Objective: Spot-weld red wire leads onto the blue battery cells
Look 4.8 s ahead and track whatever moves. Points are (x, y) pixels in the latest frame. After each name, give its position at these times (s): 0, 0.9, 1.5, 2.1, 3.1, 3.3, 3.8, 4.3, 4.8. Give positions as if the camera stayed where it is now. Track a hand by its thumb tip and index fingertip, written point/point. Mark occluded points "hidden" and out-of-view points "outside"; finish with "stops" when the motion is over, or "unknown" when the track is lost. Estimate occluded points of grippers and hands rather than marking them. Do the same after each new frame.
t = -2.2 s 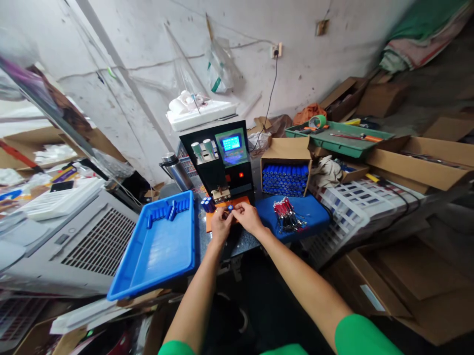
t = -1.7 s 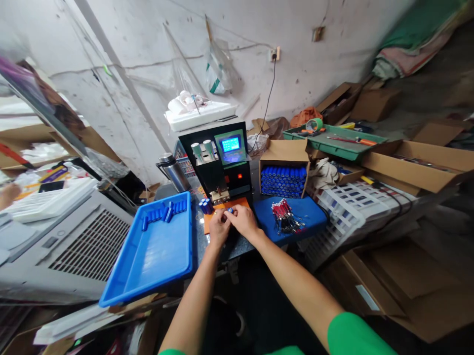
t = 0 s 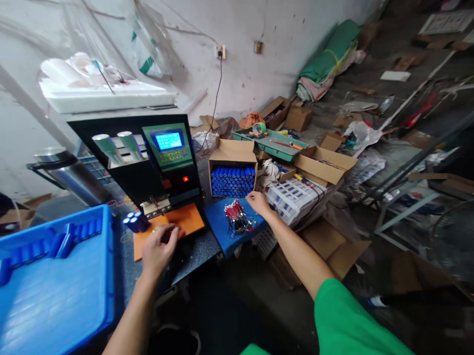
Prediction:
red and black wire lead: hidden hidden (243, 189) (188, 233) (179, 233) stops
left hand: (177, 229)/(176, 228) (177, 229)/(176, 229) (177, 230)/(175, 228) (195, 239)/(196, 238) (147, 234)/(119, 232) (148, 232)/(125, 228) (142, 237)/(136, 232) (139, 237)/(129, 242) (141, 238)/(132, 241)
right hand: (247, 197)/(245, 200) (237, 203)/(241, 206) (241, 186)/(242, 189) (191, 229)/(193, 229) (176, 232)/(181, 234) stops

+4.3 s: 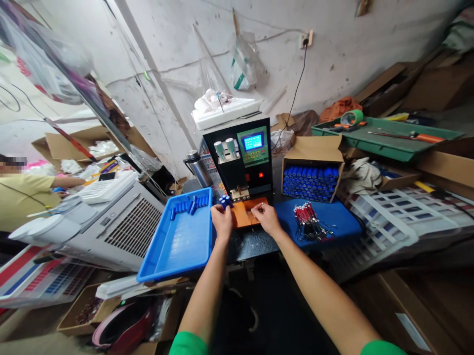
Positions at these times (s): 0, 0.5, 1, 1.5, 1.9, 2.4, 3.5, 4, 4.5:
blue battery cell: hidden (224, 206) (242, 208) (243, 205) stops
red and black wire lead: (253, 209) (252, 208) (252, 207) (249, 201) (248, 201) (248, 200) (250, 204) stops
left hand: (228, 206)/(222, 207) (228, 207)/(223, 207) (247, 211)/(246, 211) (249, 208)/(249, 206) (248, 208)/(248, 204) (248, 208)/(248, 205) (248, 208)/(248, 207) (248, 218)/(249, 219) (250, 217)/(249, 218)
right hand: (252, 208)/(254, 211) (252, 208)/(254, 211) (254, 206)/(255, 209) (249, 198)/(249, 200) (247, 199)/(248, 202) (246, 198)/(247, 202) (249, 205)/(252, 209) (252, 202)/(255, 208) (252, 201)/(255, 206)

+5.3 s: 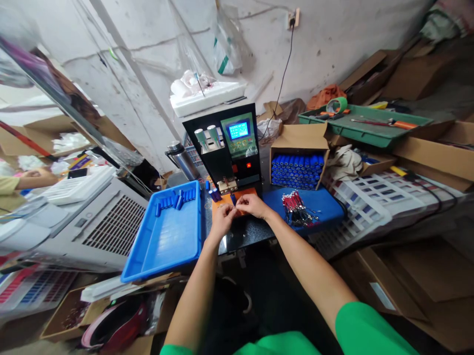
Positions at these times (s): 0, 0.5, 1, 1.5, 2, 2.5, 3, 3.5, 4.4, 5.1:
blue battery cell: (233, 199) (232, 197) (231, 199) (231, 197) (231, 198) (230, 199) (230, 198) (230, 198) (242, 199) (311, 153)
red and black wire lead: (236, 206) (243, 199) (241, 198) (240, 197) (236, 195) (235, 194) (235, 194) (235, 194) hidden hidden
left hand: (237, 209)/(236, 213) (236, 212)/(241, 199) (236, 201)/(236, 204) (238, 200)/(237, 198) stops
right hand: (236, 207)/(237, 207) (242, 194)/(245, 198) (242, 193)/(245, 196) (241, 191)/(244, 195) (235, 192)/(238, 196) (234, 194)/(236, 196) (233, 193)/(235, 195) (233, 193)/(234, 195) (236, 197)/(238, 203) (309, 159)/(307, 149)

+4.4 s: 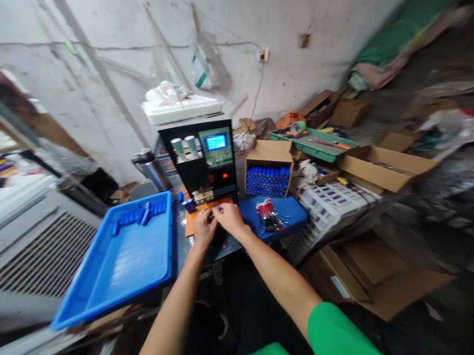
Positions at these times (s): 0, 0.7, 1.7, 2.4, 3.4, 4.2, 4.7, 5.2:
blue battery cell: (220, 210) (281, 167) hidden hidden hidden hidden hidden hidden
red and black wire lead: hidden hidden hidden hidden hidden (273, 196) (278, 184) (253, 196)
left hand: (218, 215)/(217, 212) (217, 212)/(216, 210) (219, 212)/(219, 211) (220, 213)/(219, 211) (220, 213)/(219, 211) (220, 212)/(220, 211) (220, 212)/(219, 211) (231, 216)/(230, 212)
right hand: (214, 209)/(216, 215) (280, 172)/(278, 164) (270, 195)/(271, 196) (272, 195)/(271, 198) (273, 195)/(272, 199) (270, 194)/(270, 197) (279, 177)/(278, 179) (259, 187)/(257, 189)

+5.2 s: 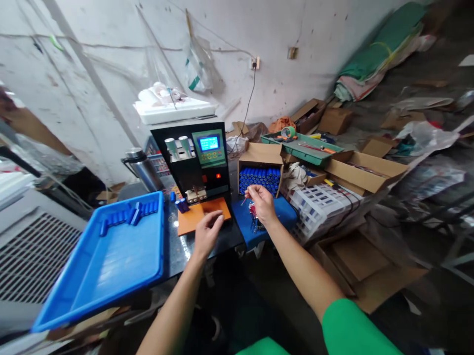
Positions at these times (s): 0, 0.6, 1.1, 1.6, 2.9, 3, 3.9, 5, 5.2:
blue battery cell: hidden hidden (182, 212) (187, 218) (200, 211) (201, 211) (200, 212) (204, 212) (204, 212)
red and black wire lead: (245, 196) (215, 223) (216, 226) (223, 220) (207, 206) (207, 206) (207, 205) (211, 208) (211, 209)
left hand: (223, 216)/(222, 213) (216, 224)/(216, 229) (187, 217)/(180, 213) (194, 217)/(192, 213) (206, 213)/(205, 207) (205, 213)/(205, 207) (206, 213)/(204, 207) (209, 226)/(206, 224) (214, 229)/(210, 228)
right hand: (250, 188)/(249, 190) (216, 220)/(218, 218) (218, 222)/(221, 224) (222, 218)/(224, 221) (204, 205)/(205, 207) (204, 206)/(205, 207) (204, 206)/(205, 207) (209, 208)/(213, 214) (209, 207)/(213, 213)

